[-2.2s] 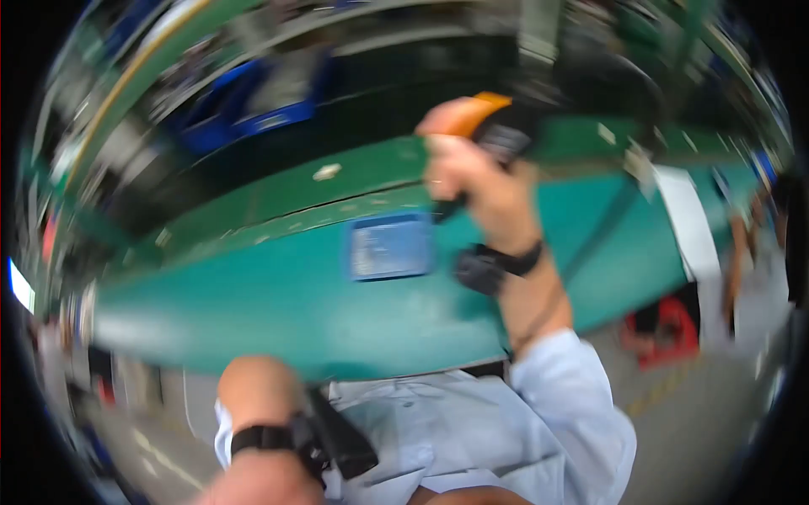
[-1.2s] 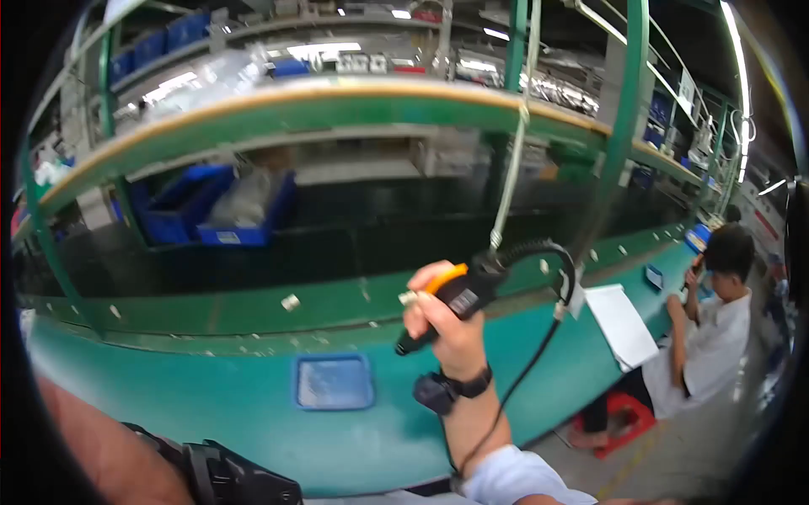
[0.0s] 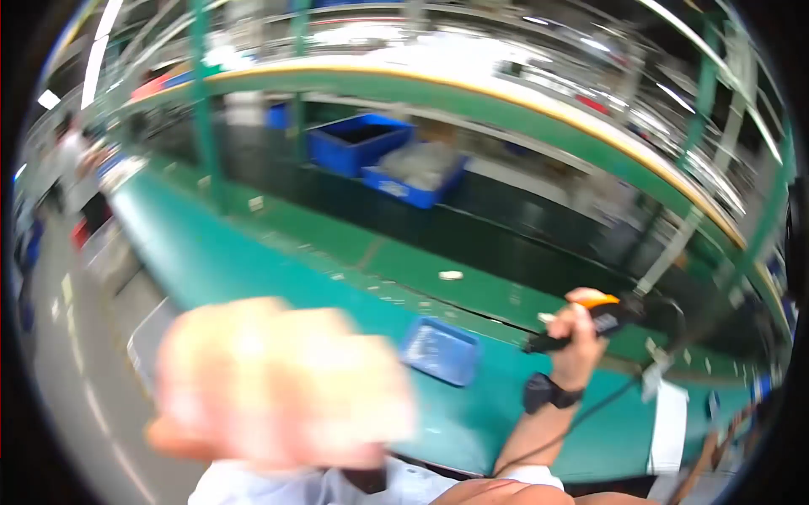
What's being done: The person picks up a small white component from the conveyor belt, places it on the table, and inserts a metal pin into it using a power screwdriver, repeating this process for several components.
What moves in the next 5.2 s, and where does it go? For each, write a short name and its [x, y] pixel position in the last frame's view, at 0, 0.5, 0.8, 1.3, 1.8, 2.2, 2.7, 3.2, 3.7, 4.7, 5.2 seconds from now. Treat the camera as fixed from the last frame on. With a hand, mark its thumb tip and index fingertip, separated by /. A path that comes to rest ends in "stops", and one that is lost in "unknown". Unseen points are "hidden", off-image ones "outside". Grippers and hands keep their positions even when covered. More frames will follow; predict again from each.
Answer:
black and orange power screwdriver: [594, 319] [545, 401] [598, 304] [572, 307] [561, 309] [577, 312] [586, 337] [594, 353] [520, 335] [496, 333] [492, 335]
small white cylindrical component: [255, 203] [255, 203] [255, 203] [255, 203] [255, 203] [255, 203] [255, 203] [266, 207] [404, 399] stops
right hand: [575, 307]/[575, 298] [567, 287]/[564, 273] [575, 297]/[574, 282] [554, 291]/[550, 281] [546, 295]/[544, 289] [558, 298]/[557, 294] [583, 318]/[582, 317] [588, 335]/[587, 331] [507, 321]/[506, 316] [492, 327]/[487, 320] [496, 329]/[489, 320]

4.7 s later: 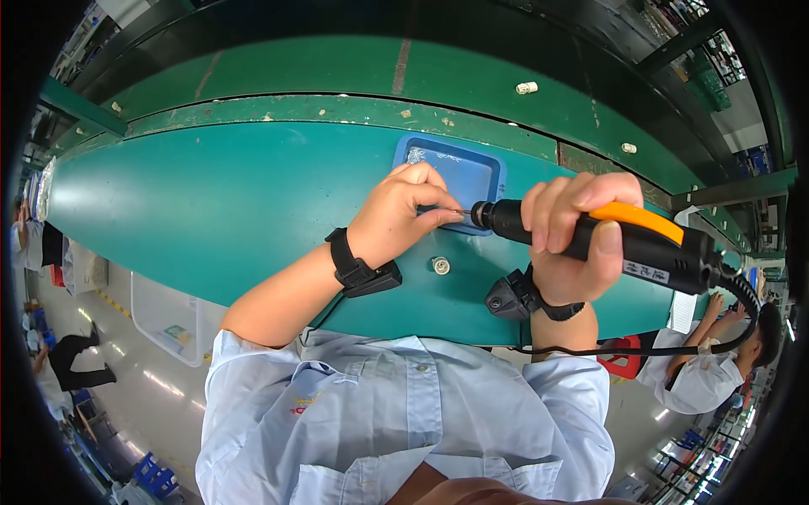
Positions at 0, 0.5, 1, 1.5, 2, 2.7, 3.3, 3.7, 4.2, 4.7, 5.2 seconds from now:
black and orange power screwdriver: [613, 237] [608, 242] [578, 270] [541, 259] [537, 246] [570, 214] [609, 316] [558, 266] [536, 248] [525, 252] [628, 271]
small white cylindrical component: [440, 265] [440, 265] [442, 260] [446, 260] [447, 262] [443, 264] [442, 262] [442, 260] [441, 262] [441, 260] [380, 169]
tiny metal pin: [460, 212] [458, 219] [443, 261] hidden hidden hidden hidden hidden hidden hidden hidden
tiny metal pin: hidden hidden hidden hidden hidden [447, 218] [459, 263] [437, 269] hidden hidden hidden
left hand: [450, 219]/[454, 207] [450, 228]/[457, 216] [441, 278]/[451, 254] [447, 273]/[451, 258] [447, 275]/[451, 260] [451, 225]/[457, 208] [460, 276]/[458, 259] [438, 275]/[449, 253] [439, 274]/[448, 256] [442, 276]/[449, 257] [410, 167]/[411, 146]
right hand: [612, 232]/[589, 195] [622, 240]/[592, 195] [566, 269]/[542, 238] [500, 254]/[498, 234] [507, 239]/[502, 228] [552, 190]/[541, 179] [614, 348]/[595, 290] [530, 262]/[516, 234] [480, 245]/[476, 223] [454, 247]/[463, 233] [663, 269]/[640, 235]

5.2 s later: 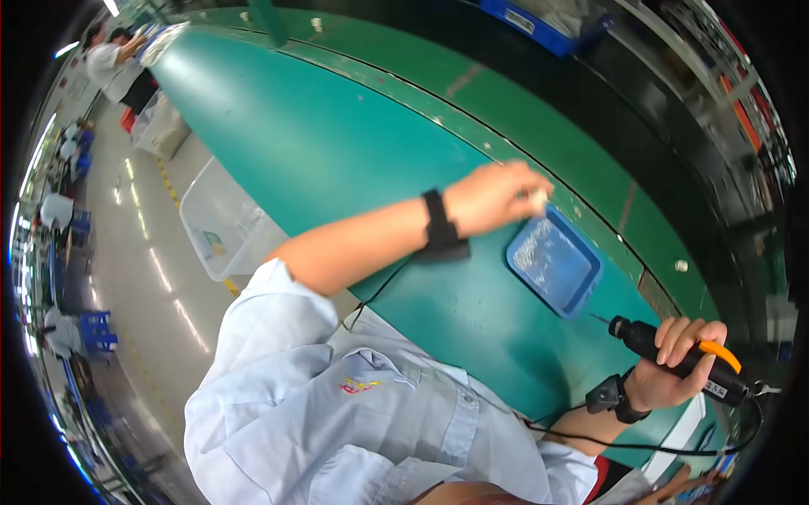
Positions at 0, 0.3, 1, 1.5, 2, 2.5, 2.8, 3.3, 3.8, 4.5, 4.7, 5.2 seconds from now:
black and orange power screwdriver: [689, 360] [677, 336] [691, 334] [651, 383] stops
small white cylindrical component: [538, 199] [499, 96] [518, 110] stops
left hand: [537, 216]/[544, 200] [494, 102]/[491, 88] [464, 70]/[454, 56] [463, 141]/[442, 96] [464, 139]/[436, 91] [350, 70]/[405, 67] [360, 65]/[422, 63] [391, 69]/[416, 64] [386, 73]/[391, 96] [374, 68]/[385, 70] [367, 69]/[380, 71] [364, 66]/[378, 67]
right hand: [712, 366]/[702, 336] [679, 315]/[672, 305] [643, 301]/[664, 270] [661, 299]/[678, 283] [630, 295]/[653, 278] [688, 321]/[677, 297] unknown

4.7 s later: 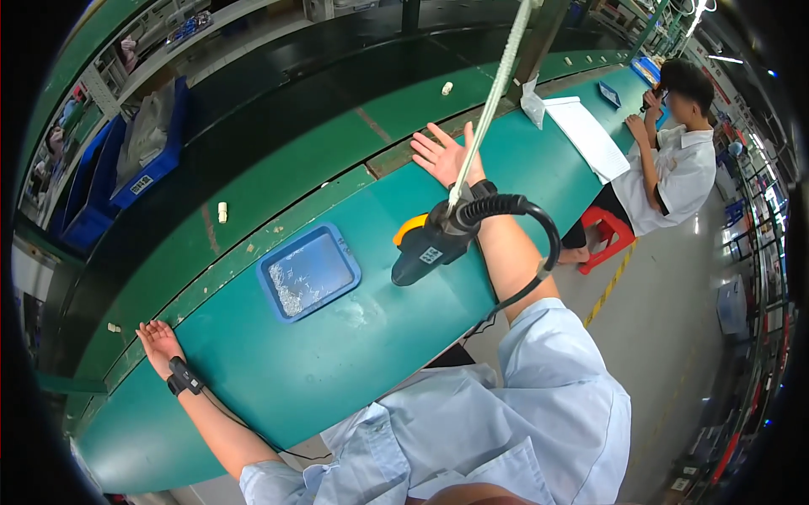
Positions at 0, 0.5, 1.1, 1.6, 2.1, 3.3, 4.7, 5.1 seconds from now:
black and orange power screwdriver: [430, 246] [430, 246] [430, 246] [419, 256] [374, 293] [255, 268] [229, 320] [230, 353]
small white cylindrical component: [114, 328] [114, 328] [114, 328] [114, 328] [122, 315] [333, 335] [333, 335] [346, 329]
tiny metal pin: hidden hidden hidden hidden hidden [273, 309] [275, 326] [284, 349]
left hand: [137, 331]/[142, 321] [135, 331]/[139, 320] [145, 326]/[145, 317] [119, 321]/[115, 325] [128, 311]/[125, 312] [326, 307]/[313, 289] [329, 320]/[317, 299] [360, 339]/[352, 321]
right hand: [473, 121]/[429, 125] [496, 122]/[441, 110] [476, 122]/[465, 120] [520, 274]/[446, 157] [457, 301]/[431, 244] [304, 207]/[284, 212] [304, 254]/[294, 236] [332, 319]/[309, 288]

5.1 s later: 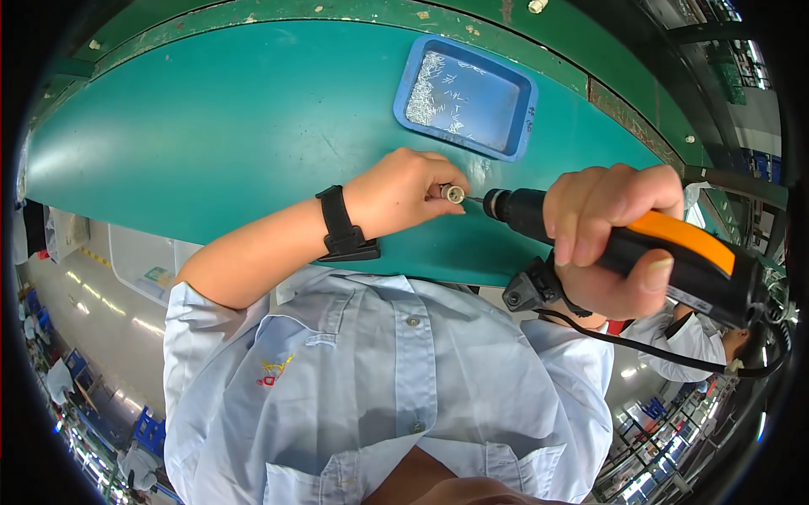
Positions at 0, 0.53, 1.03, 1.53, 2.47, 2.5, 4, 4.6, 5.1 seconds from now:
black and orange power screwdriver: [642, 249] [623, 254] [614, 248] [608, 238] [631, 122] [640, 129] [570, 81] [656, 96] [580, 33]
tiny metal pin: [469, 198] [453, 191] hidden hidden hidden hidden hidden hidden hidden
left hand: [455, 216]/[464, 192] [458, 212]/[468, 193] [460, 214]/[467, 198] [460, 216]/[466, 199] [457, 137]/[459, 108] [464, 134]/[466, 106] [430, 94]/[436, 85] [479, 94]/[476, 89] [465, 90]/[467, 81]
right hand: [665, 298]/[625, 196] [608, 284]/[588, 206] [601, 267]/[572, 200] [577, 253]/[558, 197] [618, 78]/[587, 61] [637, 90]/[602, 67] [548, 45]/[526, 37] [633, 67]/[620, 49] [614, 46]/[613, 41]

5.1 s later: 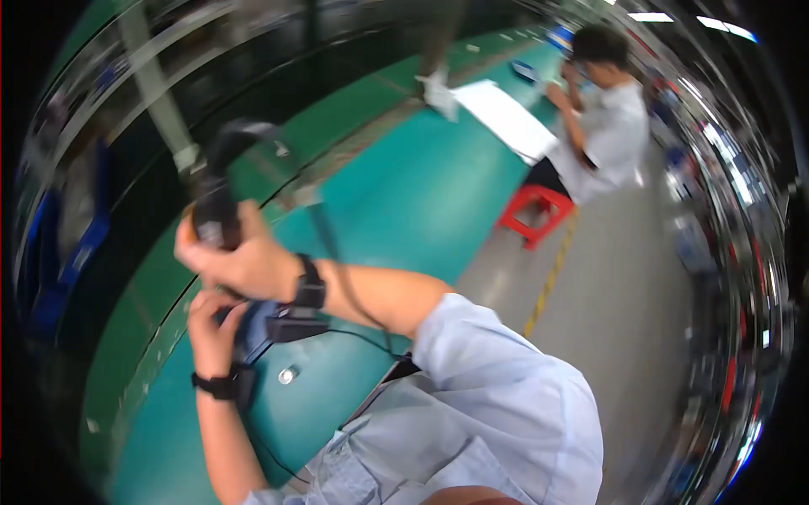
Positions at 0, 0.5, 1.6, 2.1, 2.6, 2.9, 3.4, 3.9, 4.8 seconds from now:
black and orange power screwdriver: [215, 221] [270, 202] [226, 298] [212, 332] [216, 342] [204, 340] [243, 242] [258, 207] [238, 219]
small white cylindrical component: [287, 375] [287, 375] [290, 350] [286, 352] [290, 350] [287, 349] [150, 285] [157, 271] [157, 271]
small white cylindrical component: [92, 425] [92, 425] [92, 425] [92, 425] [92, 425] [92, 425] [92, 425] [92, 380] [181, 351]
tiny metal pin: hidden [251, 283] [222, 371] hidden hidden hidden hidden hidden hidden
left hand: [245, 306]/[238, 302] [269, 282]/[264, 274] [304, 361]/[285, 338] [292, 362]/[282, 346] [293, 362]/[281, 345] [291, 362]/[281, 346] [154, 291]/[146, 287] [101, 363]/[95, 375] [212, 351]/[205, 337]
right hand: [191, 252]/[193, 243] [247, 172]/[237, 185] [214, 272]/[205, 285] [197, 347]/[208, 327] [203, 367]/[216, 344] [197, 361]/[203, 340] [225, 239]/[213, 215] [245, 202]/[236, 185] [222, 218]/[216, 220]

